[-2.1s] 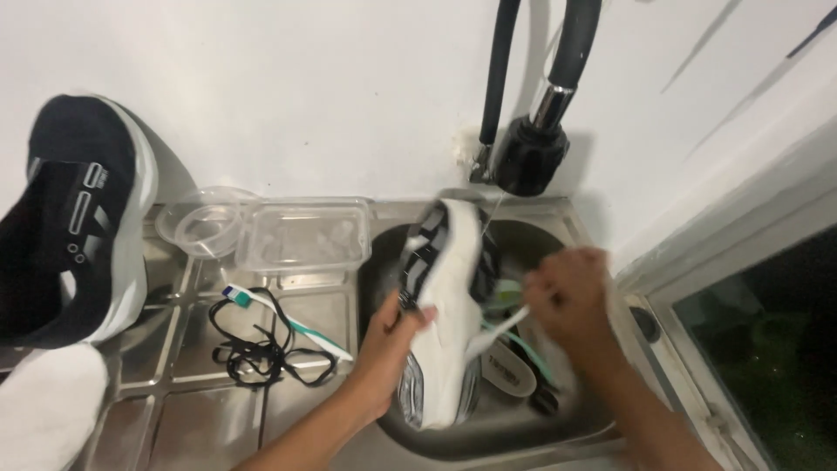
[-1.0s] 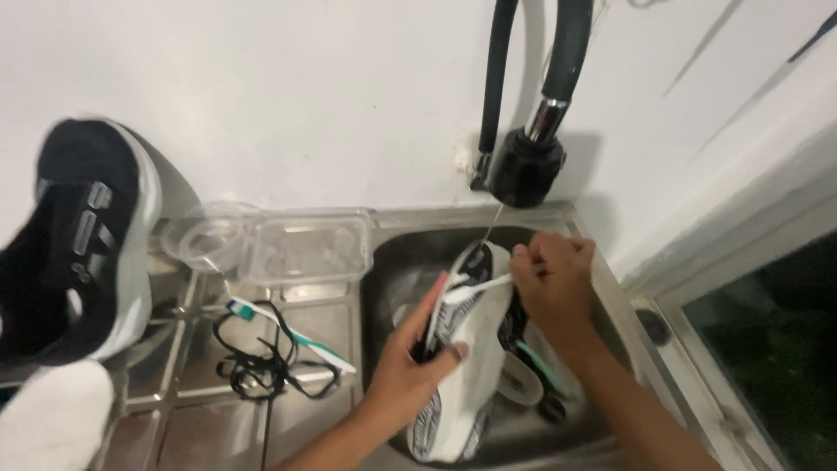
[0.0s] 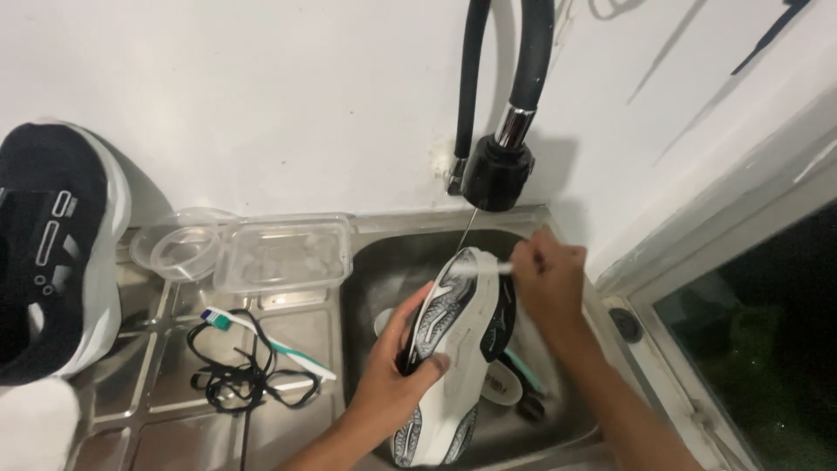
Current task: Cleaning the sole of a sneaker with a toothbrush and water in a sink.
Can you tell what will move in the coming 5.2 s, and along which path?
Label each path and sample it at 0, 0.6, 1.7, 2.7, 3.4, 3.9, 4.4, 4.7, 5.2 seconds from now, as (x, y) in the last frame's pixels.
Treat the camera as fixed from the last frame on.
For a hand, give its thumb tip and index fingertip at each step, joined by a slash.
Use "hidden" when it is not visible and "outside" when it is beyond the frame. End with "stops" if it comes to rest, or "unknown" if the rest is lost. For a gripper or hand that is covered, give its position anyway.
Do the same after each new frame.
black sneaker with white sole: (452, 356) (441, 355) (442, 355) (420, 362) (421, 359) (424, 359) (425, 360) stops
white toothbrush with lime green grip: (506, 268) (528, 263) (525, 266) (456, 367) (468, 332) (446, 354) (440, 349) (453, 388) (471, 360)
left hand: (443, 359)/(435, 285) (421, 345)/(414, 280) (420, 334)/(413, 280) (399, 323)/(410, 294) (394, 319)/(396, 296) (366, 305)/(410, 296) (392, 303)/(418, 340) (384, 305)/(424, 322) (392, 294)/(413, 324)
right hand: (525, 247)/(524, 264) (542, 240)/(549, 260) (536, 245)/(550, 266) (461, 327)/(480, 342) (466, 290)/(480, 308) (459, 313)/(467, 324) (450, 313)/(464, 328) (454, 348)/(469, 359) (465, 324)/(476, 327)

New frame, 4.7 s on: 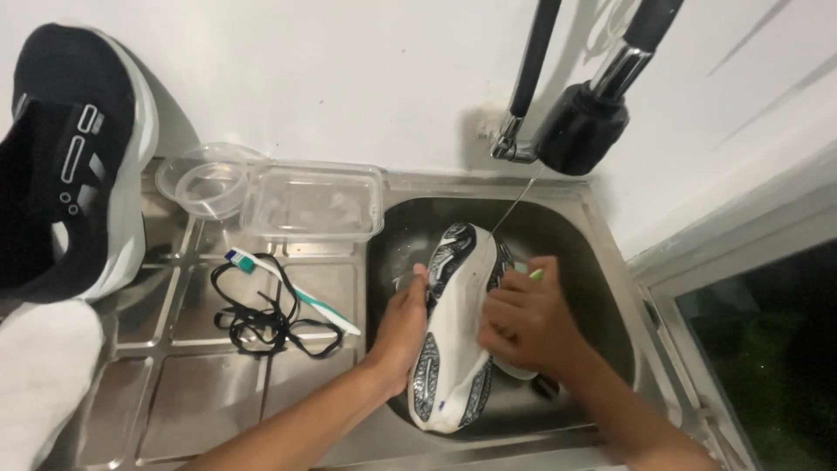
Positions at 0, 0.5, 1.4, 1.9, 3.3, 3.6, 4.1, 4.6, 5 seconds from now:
black sneaker with white sole: (459, 327) (459, 332) (463, 337) (461, 351) (472, 360) stops
white toothbrush with lime green grip: (483, 357) (502, 331) (514, 318) (509, 326) (520, 356) (513, 360) (495, 386) (503, 366) (498, 387)
left hand: (420, 266)/(457, 288) (432, 255)/(444, 289) (503, 323)/(449, 299) (463, 298)/(476, 320) (468, 311)/(477, 330) (467, 311)/(481, 330) (465, 308)/(484, 332) (468, 312)/(481, 334) (462, 312)/(477, 326)
right hand: (487, 318)/(502, 330) (501, 294)/(511, 298) (522, 279)/(544, 296) (524, 283)/(532, 298) (523, 307)/(534, 318) (524, 313)/(536, 328) (511, 332)/(519, 345) (517, 314)/(525, 329) (503, 342)/(517, 350)

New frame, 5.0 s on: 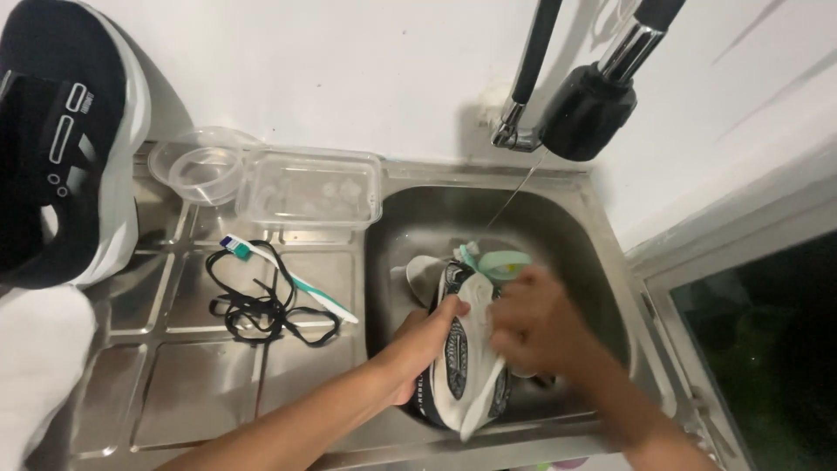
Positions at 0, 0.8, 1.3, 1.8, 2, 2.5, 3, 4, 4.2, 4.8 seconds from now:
black sneaker with white sole: (466, 348) (465, 347) (467, 352) (467, 348) (464, 348) (467, 355) (465, 348) (474, 276) (475, 280) (462, 273)
white toothbrush with lime green grip: (494, 375) (489, 395) (491, 373) (512, 344) (494, 383) (511, 386) (504, 364) (560, 169) (571, 172) (559, 214)
left hand: (460, 301)/(474, 315) (465, 300)/(477, 324) (462, 300)/(479, 317) (461, 297)/(475, 315) (461, 299)/(477, 328) (463, 303)/(476, 328) (465, 301)/(480, 326) (455, 301)/(452, 265) (460, 307)/(455, 275) (434, 311)/(444, 273)
right hand: (500, 331)/(514, 340) (489, 342)/(504, 349) (501, 320)/(515, 329) (522, 299)/(525, 305) (504, 331)/(517, 348) (521, 341)/(528, 346) (517, 321)/(519, 328) (563, 141)/(562, 157) (579, 139)/(541, 156) (569, 199)/(536, 195)

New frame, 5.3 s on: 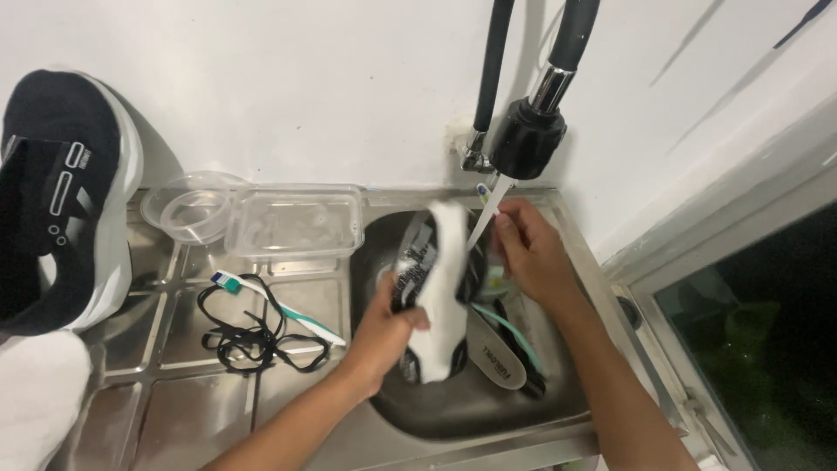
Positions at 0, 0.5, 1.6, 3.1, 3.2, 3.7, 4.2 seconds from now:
black sneaker with white sole: (435, 290) (416, 258) (430, 271) (472, 303) (461, 310) (448, 312) (452, 319)
white toothbrush with lime green grip: (496, 222) (480, 242) (505, 324) hidden hidden (492, 244) hidden
left hand: (424, 324)/(413, 269) (436, 252)/(389, 233) (398, 241)/(385, 244) (428, 279)/(418, 264) (414, 293)/(408, 270) (451, 325)/(382, 256) (450, 332)/(411, 268)
right hand: (500, 218)/(492, 224) (480, 239)/(464, 223) (459, 246)/(442, 248) (467, 227)/(455, 232) (456, 240)/(449, 239) (471, 228)/(450, 253) (482, 181)/(477, 186)

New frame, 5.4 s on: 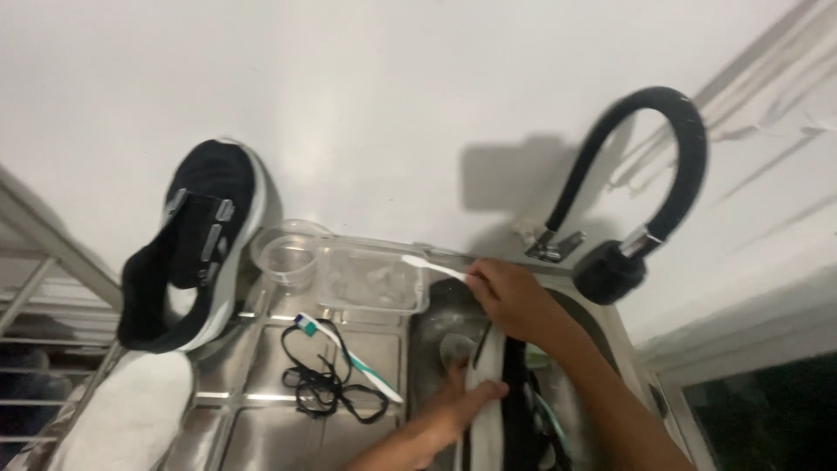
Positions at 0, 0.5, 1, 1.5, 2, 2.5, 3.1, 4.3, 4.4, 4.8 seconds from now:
white toothbrush with lime green grip: (460, 276) (536, 347) (525, 344) (511, 353) (531, 329) (528, 328) (506, 328) (539, 322) (513, 355) (539, 324)
left hand: (501, 378)/(462, 360) (504, 413)/(477, 343) (495, 407)/(475, 340) (489, 407)/(470, 336) (491, 409)/(472, 338) (491, 419)/(474, 340) (505, 422)/(490, 345) (492, 409)/(475, 338) stops
right hand: (467, 278)/(469, 291) (540, 315)/(558, 341) (540, 316)/(553, 345) (526, 330)/(532, 349) (544, 318)/(558, 347) (535, 326)/(550, 341) (530, 318)/(544, 336) (554, 314)/(550, 334) (532, 332)/(547, 354) (557, 310)/(556, 336)

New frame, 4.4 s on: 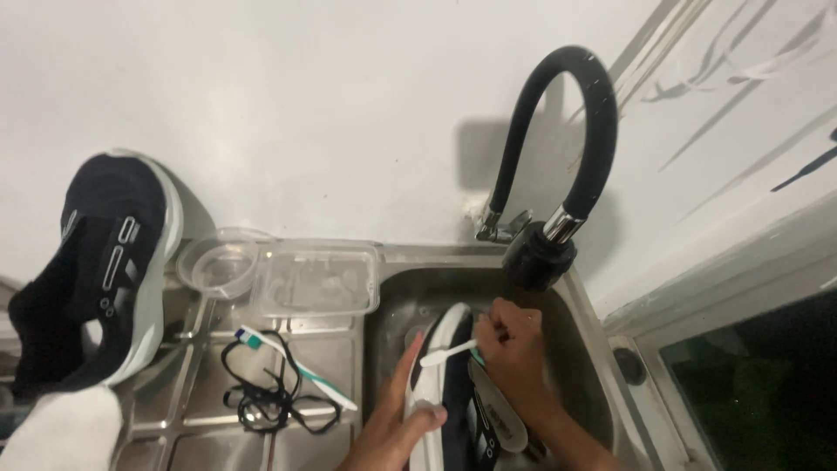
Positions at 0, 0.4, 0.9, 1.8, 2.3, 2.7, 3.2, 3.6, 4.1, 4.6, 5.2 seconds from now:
white toothbrush with lime green grip: (466, 347) (495, 311) (494, 314) (470, 349) (496, 320) (476, 338) (478, 333) (496, 314) (490, 314) (470, 345) (514, 295)
left hand: (438, 407)/(423, 335) (441, 405)/(425, 335) (442, 404)/(428, 336) (441, 408)/(424, 335) (439, 411)/(427, 335) (436, 408)/(427, 336) (437, 413)/(426, 340) (439, 412)/(425, 337) (444, 404)/(425, 332) (441, 410)/(423, 336) (433, 436)/(427, 335)
right hand: (484, 321)/(500, 342) (511, 294)/(512, 321) (509, 292)/(517, 324) (497, 316)/(503, 338) (513, 295)/(512, 313) (495, 311)/(504, 333) (499, 311)/(520, 333) (519, 291)/(522, 317) (513, 292)/(526, 320) (493, 314)/(500, 335) (527, 283)/(528, 299)

